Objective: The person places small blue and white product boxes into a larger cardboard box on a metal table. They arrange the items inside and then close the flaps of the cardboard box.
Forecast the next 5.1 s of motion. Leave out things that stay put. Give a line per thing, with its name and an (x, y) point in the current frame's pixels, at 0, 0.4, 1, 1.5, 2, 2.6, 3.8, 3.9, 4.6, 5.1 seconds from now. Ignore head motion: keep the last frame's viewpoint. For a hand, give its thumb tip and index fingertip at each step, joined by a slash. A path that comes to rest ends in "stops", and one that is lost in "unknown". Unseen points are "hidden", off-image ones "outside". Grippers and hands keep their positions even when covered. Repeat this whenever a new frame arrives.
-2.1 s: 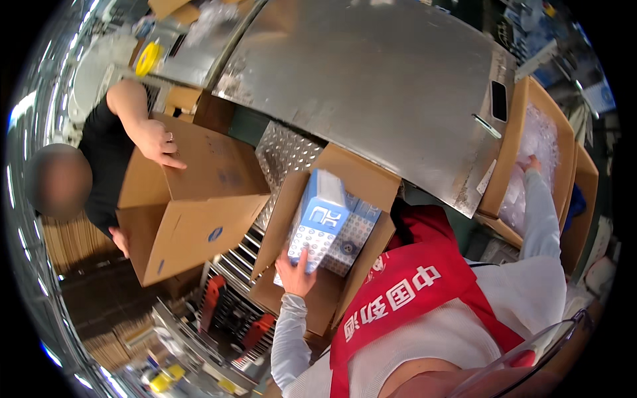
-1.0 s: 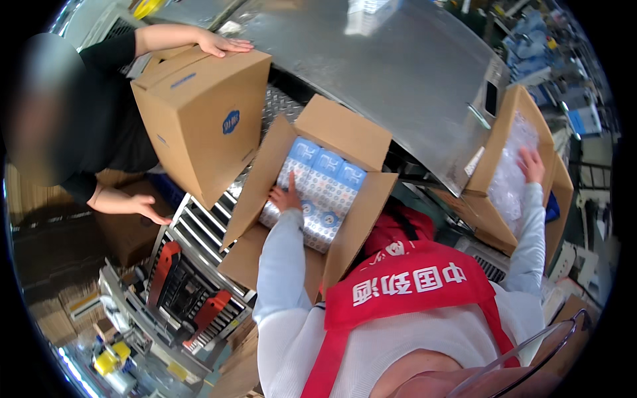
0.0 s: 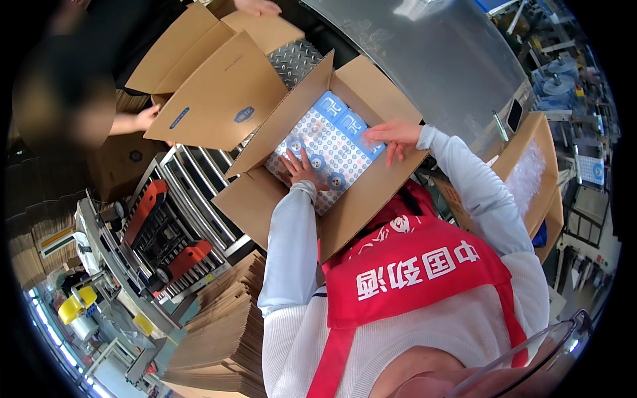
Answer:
blue and white product box: hidden outside outside (468, 23) (450, 34) (456, 38) (456, 47) (455, 46) (456, 20) (446, 17)
blue and white product box: hidden hidden hidden hidden hidden hidden hidden hidden outside (502, 32)
left hand: (329, 189)/(301, 149) (313, 192)/(301, 170) (376, 149)/(368, 136) (447, 75)/(444, 42) (438, 86)/(445, 51) (431, 114)/(437, 79) (436, 64)/(429, 32) (436, 64)/(429, 32) (435, 57)/(422, 30) (441, 59)/(424, 33)
right hand: (373, 135)/(367, 134) (396, 119)/(385, 112) outside (422, 14)/outside outside outside (394, 0)/outside outside/(395, 1) outside (451, 65)/(453, 53)

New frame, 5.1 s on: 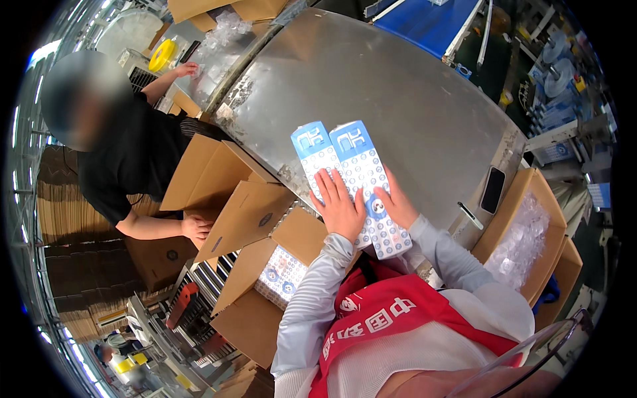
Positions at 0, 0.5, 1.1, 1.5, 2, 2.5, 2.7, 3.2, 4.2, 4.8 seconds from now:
blue and white product box: (323, 174) (323, 175) (326, 175) (316, 178) (325, 179) (326, 193) (321, 197) (242, 309) (263, 289) (261, 290)
blue and white product box: (370, 189) (359, 178) (371, 168) (360, 152) (355, 140) (356, 171) (350, 185) (253, 340) (282, 314) (276, 314)
blue and white product box: outside outside outside (376, 29) (391, 147) (391, 158) (393, 170) (308, 327) (310, 316) (307, 314)
left hand: (360, 191)/(334, 171) (360, 187)/(335, 168) (358, 190)/(344, 168) (358, 193)/(345, 169) (356, 196)/(318, 177) (331, 192)/(331, 187) (328, 203)/(327, 191) (221, 328)/(216, 305) (292, 288)/(283, 273) (286, 288)/(281, 275)
right hand: (377, 190)/(383, 166) (370, 167)/(375, 145) (341, 141)/(337, 122) (348, 32)/(354, 20) (399, 167)/(394, 148) (393, 163)/(393, 162) (399, 178)/(397, 167) (362, 322)/(355, 309) (331, 285)/(335, 279) (303, 305)/(313, 287)

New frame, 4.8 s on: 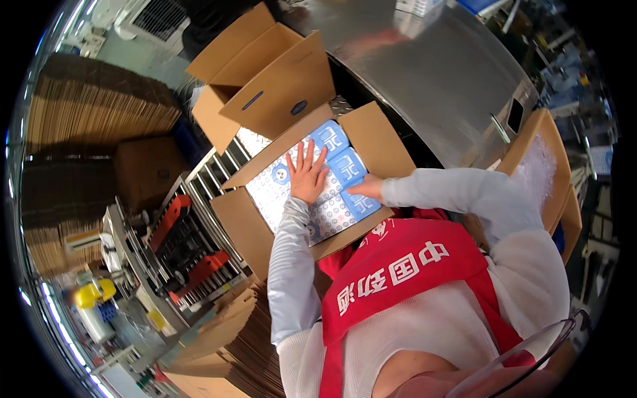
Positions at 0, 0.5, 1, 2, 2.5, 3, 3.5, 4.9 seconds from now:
brown cardboard box: (311, 189) (311, 189) (307, 191) (223, 217) (156, 249) (156, 262) (156, 262) hidden
blue and white product box: (340, 212) (325, 220) (325, 220) hidden hidden hidden hidden hidden
left hand: (324, 170)/(323, 150) (265, 234)/(241, 220) (319, 239)/(295, 213) (212, 206)/(184, 210) (181, 232)/(167, 235) (287, 199)/(274, 195) (230, 326)/(210, 328) outside
right hand: (343, 191)/(349, 179) (353, 172)/(345, 149) (323, 189)/(319, 155) (284, 173)/(287, 172) (191, 206)/(198, 191) (366, 205)/(366, 197) (378, 156)/(378, 154) (355, 168)/(352, 165)

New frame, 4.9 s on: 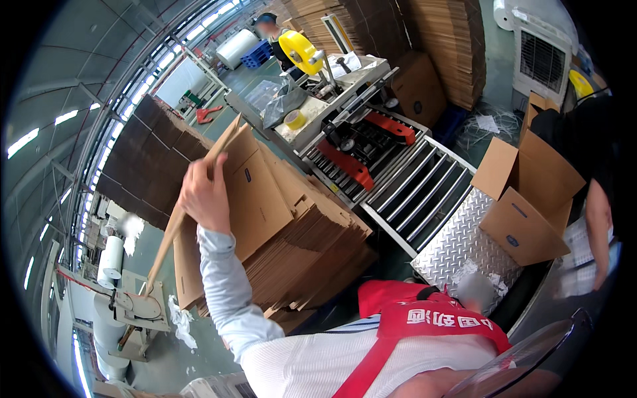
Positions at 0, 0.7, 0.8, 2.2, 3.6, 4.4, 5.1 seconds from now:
brown cardboard box: (191, 204) (486, 241) (485, 241) (456, 242) (458, 262) (464, 273) (485, 278)
left hand: (242, 152)/(229, 155) (458, 172)/(431, 142) (459, 177)/(433, 146) (441, 209)/(449, 186) (425, 210)/(430, 214) (446, 225)/(443, 221) (466, 227)/(453, 220)
right hand: (465, 300)/(467, 296) (513, 307)/(523, 311) (516, 305)/(526, 309) (521, 249)/(521, 255) (490, 291)/(495, 297) (514, 303)/(515, 311) (516, 308)/(519, 314)

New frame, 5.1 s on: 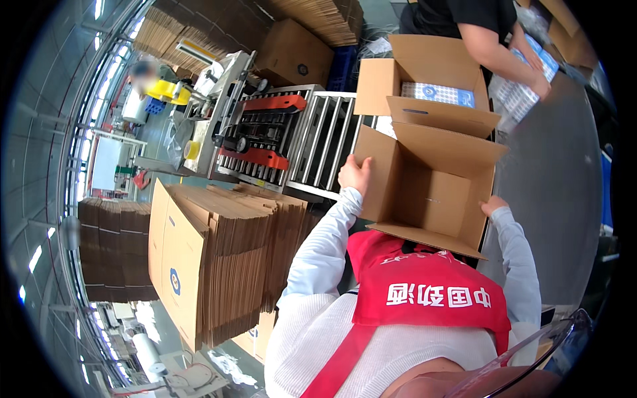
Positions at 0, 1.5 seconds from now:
left hand: (369, 159)/(355, 159) (432, 239)/(439, 223)

